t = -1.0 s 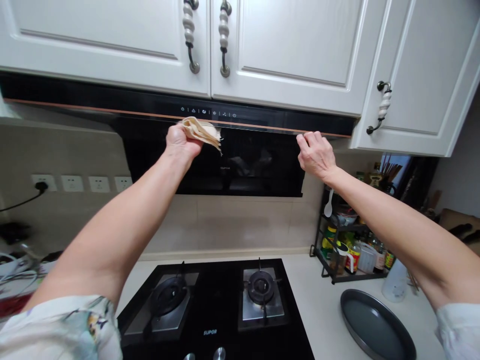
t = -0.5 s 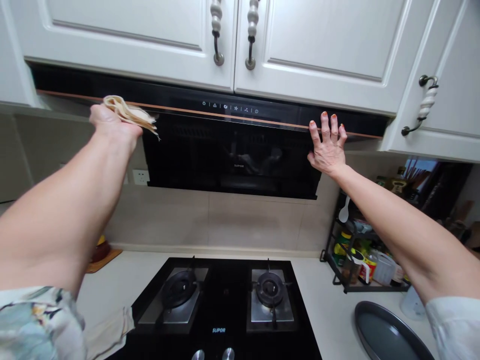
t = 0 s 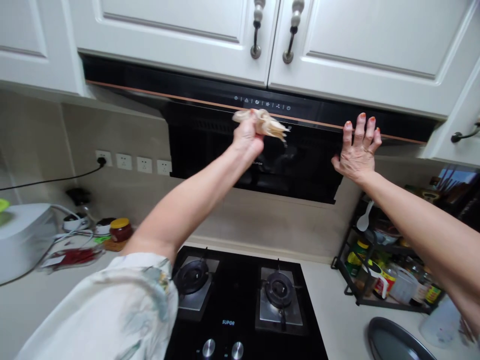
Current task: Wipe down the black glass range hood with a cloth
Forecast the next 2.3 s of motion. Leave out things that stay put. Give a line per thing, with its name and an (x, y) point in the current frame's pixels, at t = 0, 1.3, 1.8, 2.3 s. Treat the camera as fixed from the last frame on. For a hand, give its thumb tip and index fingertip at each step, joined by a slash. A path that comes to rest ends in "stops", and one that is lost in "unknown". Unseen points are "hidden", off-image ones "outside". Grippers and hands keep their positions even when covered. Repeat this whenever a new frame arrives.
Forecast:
beige cleaning cloth: (263, 123) (138, 98) (189, 110) (239, 121)
left hand: (250, 105)/(252, 112) (114, 83)/(109, 82) unknown
right hand: (337, 157)/(345, 125) (348, 157)/(355, 131) (350, 159)/(359, 132) (340, 158)/(347, 131)

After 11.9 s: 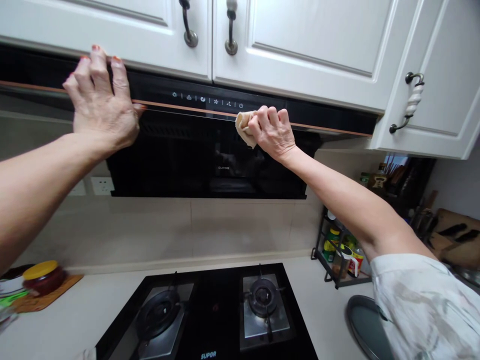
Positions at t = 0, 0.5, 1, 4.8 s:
beige cleaning cloth: (246, 127) (348, 136) (362, 145) (278, 136)
right hand: (243, 133)/(247, 123) (351, 130)/(345, 132) (358, 135)/(358, 140) (270, 132)/(274, 130)

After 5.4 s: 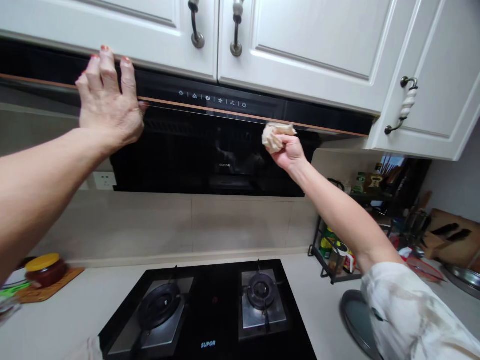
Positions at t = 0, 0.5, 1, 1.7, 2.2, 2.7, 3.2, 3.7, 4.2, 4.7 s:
beige cleaning cloth: (276, 135) (315, 140) (187, 124) (323, 143) (281, 108) (29, 73) outside (70, 81) (145, 95) (97, 95)
left hand: (155, 104)/(127, 57) (155, 106)/(125, 58) (142, 105)/(129, 63) (167, 118)/(150, 73) (151, 115)/(137, 67) (26, 173)/(50, 132) (50, 212)/(76, 203) (107, 221)/(126, 218) (115, 286)/(133, 280) unknown
right hand: (270, 136)/(274, 128) (305, 137)/(314, 139) (177, 125)/(183, 116) (319, 144)/(321, 133) (270, 122)/(282, 101) (27, 90)/(16, 60) outside (88, 106)/(45, 91) (144, 116)/(126, 110) (97, 102)/(72, 91)

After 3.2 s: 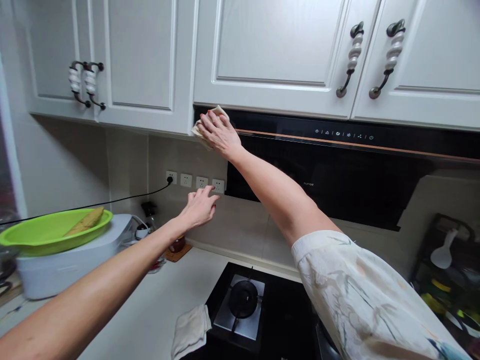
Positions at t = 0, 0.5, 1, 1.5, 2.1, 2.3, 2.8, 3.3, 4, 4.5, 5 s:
beige cleaning cloth: (210, 125) (250, 126) (283, 131) (256, 133) (258, 129) (242, 140) (273, 145) (224, 141) (249, 125) (195, 128) (213, 133)
left hand: (212, 204)/(218, 200) (232, 216)/(238, 216) (232, 267)/(239, 266) unknown
right hand: (207, 134)/(194, 132) (254, 141)/(236, 133) (279, 145)/(266, 141) (257, 138)/(243, 132) (252, 151)/(243, 138) (279, 154)/(261, 137) (300, 148)/(281, 132) (299, 140)/(280, 130) stops

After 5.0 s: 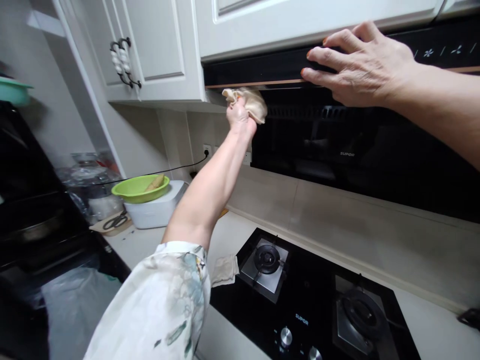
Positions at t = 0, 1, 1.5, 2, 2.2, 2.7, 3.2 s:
beige cleaning cloth: (227, 94) (262, 101) (237, 101) (252, 102) (260, 103) (272, 103) (255, 103)

